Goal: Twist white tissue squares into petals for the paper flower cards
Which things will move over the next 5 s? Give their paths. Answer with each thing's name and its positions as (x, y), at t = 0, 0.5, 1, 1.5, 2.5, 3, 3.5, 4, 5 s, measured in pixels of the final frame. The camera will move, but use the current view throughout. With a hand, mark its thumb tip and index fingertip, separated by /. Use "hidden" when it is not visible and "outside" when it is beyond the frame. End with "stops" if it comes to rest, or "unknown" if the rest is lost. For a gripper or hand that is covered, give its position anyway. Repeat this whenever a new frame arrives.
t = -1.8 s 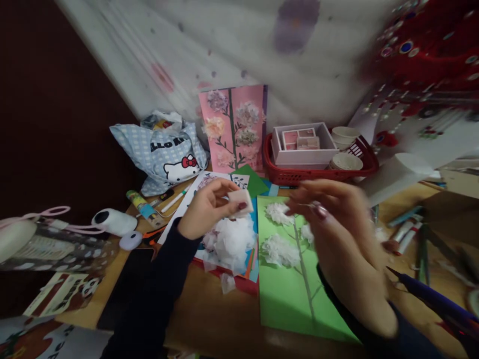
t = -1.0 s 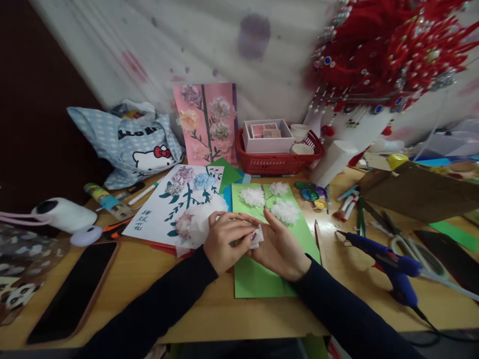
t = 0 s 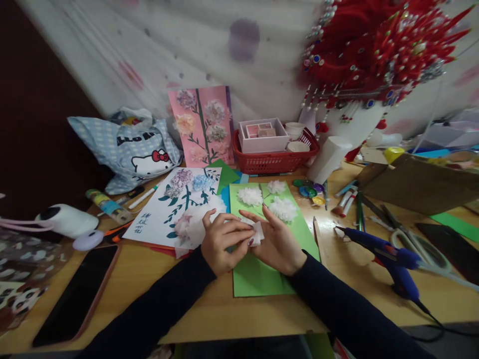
white tissue square: (257, 234) (257, 233) (256, 233) (256, 234) (256, 232) (256, 233) (256, 233) (256, 234) (251, 194)
left hand: (247, 236)/(256, 238) (248, 237)/(256, 237) (249, 236)/(256, 238) (251, 237)/(256, 238) (249, 236)/(256, 234) (248, 238)/(254, 234) (249, 238)/(254, 234) (249, 236)/(254, 237) (237, 194)/(236, 197)

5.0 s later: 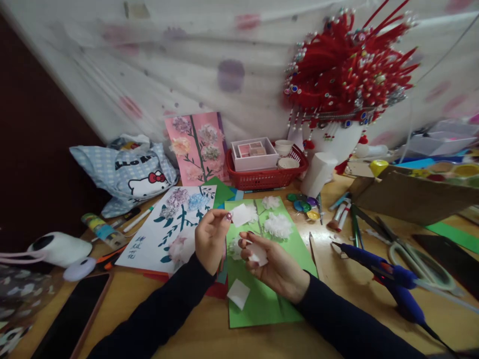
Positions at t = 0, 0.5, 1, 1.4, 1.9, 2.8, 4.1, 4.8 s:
white tissue square: (241, 214) (231, 206) (213, 182) (221, 200) (231, 183) (226, 207) (235, 191) (228, 195)
white tissue square: (239, 293) (239, 307) (253, 208) hidden hidden hidden hidden hidden
left hand: (228, 216)/(227, 218) (222, 207)/(220, 208) (202, 177)/(200, 178) (218, 191)/(215, 194) (232, 189)/(228, 191) (235, 196)/(227, 212) (223, 201)/(241, 192) (209, 195)/(218, 199)
right hand: (246, 231)/(245, 233) (235, 297)/(239, 291) (243, 204)/(252, 202) (222, 187)/(236, 203) (230, 179)/(236, 200) (223, 211)/(232, 226) (232, 192)/(236, 211) (236, 194)/(235, 210)

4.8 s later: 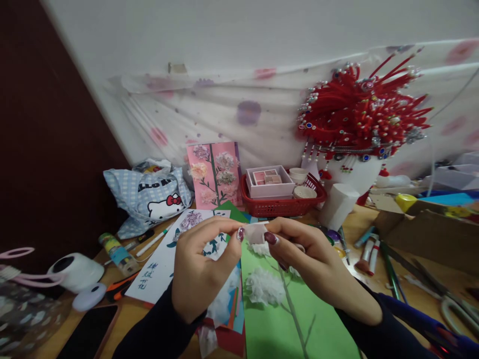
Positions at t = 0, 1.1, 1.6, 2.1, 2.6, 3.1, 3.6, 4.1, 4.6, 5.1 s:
white tissue square: (255, 233) (256, 232) (238, 220) (227, 217) (227, 218) (231, 219) (232, 225) (236, 241) (236, 244) (233, 246)
left hand: (236, 232)/(245, 238) (253, 233)/(258, 231) (235, 213)/(237, 217) (236, 211)/(230, 219) (236, 216)/(234, 225) (237, 213)/(238, 223) (236, 215)/(227, 231) (239, 222)/(235, 244) (241, 226)/(232, 255) (238, 227)/(231, 256)
right hand: (264, 235)/(262, 250) (257, 241)/(253, 252) (261, 239)/(260, 251) (267, 236)/(269, 246) (256, 229)/(254, 230) (260, 234)/(260, 235) (236, 231)/(243, 241) (244, 241)/(247, 256) (241, 247)/(238, 264) (238, 251)/(236, 268)

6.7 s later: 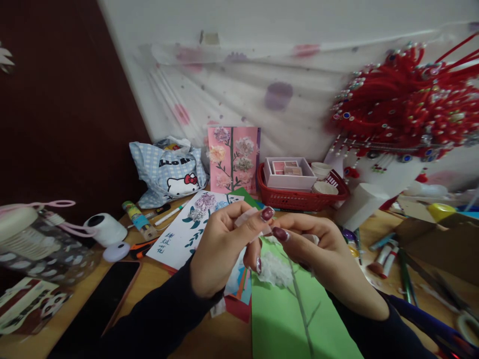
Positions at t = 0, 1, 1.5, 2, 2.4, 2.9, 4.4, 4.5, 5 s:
white tissue square: (265, 225) (273, 228) (278, 260) (277, 270) (278, 268) (277, 265) (273, 219) (262, 210) (242, 203)
left hand: (278, 208)/(260, 233) (277, 212)/(268, 228) (275, 236)/(262, 263) (288, 246)/(256, 263) (278, 246)/(260, 268) (276, 240)/(264, 262) (256, 220)/(262, 220) (250, 212)/(253, 215) (231, 197)/(227, 198)
right hand: (270, 228)/(265, 240) (283, 222)/(274, 238) (288, 266)/(293, 292) (282, 276)/(305, 318) (284, 268)/(297, 308) (287, 268)/(295, 304) (294, 230)/(284, 248) (297, 225)/(286, 244) (299, 217)/(290, 230)

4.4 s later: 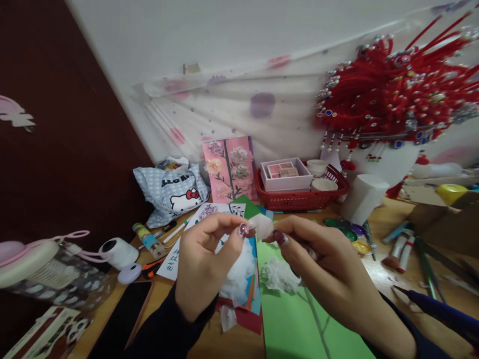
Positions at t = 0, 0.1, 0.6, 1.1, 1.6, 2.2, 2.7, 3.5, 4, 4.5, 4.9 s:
white tissue square: (258, 226) (249, 219) (230, 215) (218, 250) hidden hidden hidden hidden hidden hidden hidden
thin white tissue layer: hidden (263, 226) (265, 217) (240, 276) hidden hidden hidden hidden hidden hidden hidden
white tissue square: hidden hidden hidden hidden hidden (235, 237) (248, 224) (266, 232) (267, 233) (261, 237) (262, 238)
left hand: (244, 229)/(249, 228) (237, 222)/(241, 225) (219, 211)/(216, 212) (207, 251)/(211, 258) (224, 250)/(231, 247) (231, 233)/(232, 237) (249, 219)/(240, 221) (276, 235)/(260, 225) (270, 229)/(252, 236) (261, 226)/(258, 259) (271, 243)/(254, 242)
right hand: (278, 235)/(272, 253) (279, 230)/(273, 249) (284, 221)/(279, 234) (251, 279)/(252, 293) (253, 270)/(268, 288) outside unknown

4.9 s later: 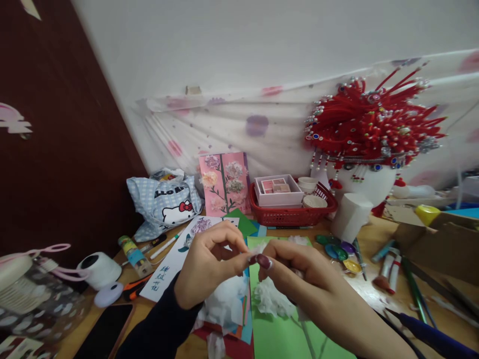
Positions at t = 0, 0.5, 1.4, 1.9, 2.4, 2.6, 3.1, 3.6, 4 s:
white tissue square: (254, 255) (253, 272) (256, 252) (254, 245) (253, 245) (254, 249) (249, 244) (245, 250) (245, 247)
left hand: (263, 261)/(246, 259) (267, 287)/(243, 282) (256, 252)/(256, 255) (256, 240)/(248, 236) (248, 236)/(246, 241) (247, 238)/(247, 242) (249, 238)/(237, 260) (241, 227)/(235, 249) (244, 231)/(241, 260)
right hand: (252, 258)/(265, 284) (254, 269)/(272, 298) (261, 257)/(252, 267) (263, 255)/(261, 268) (252, 249)/(264, 270) (245, 253)/(258, 271) (236, 250)/(254, 269) (237, 256)/(243, 273) (241, 251)/(242, 272)

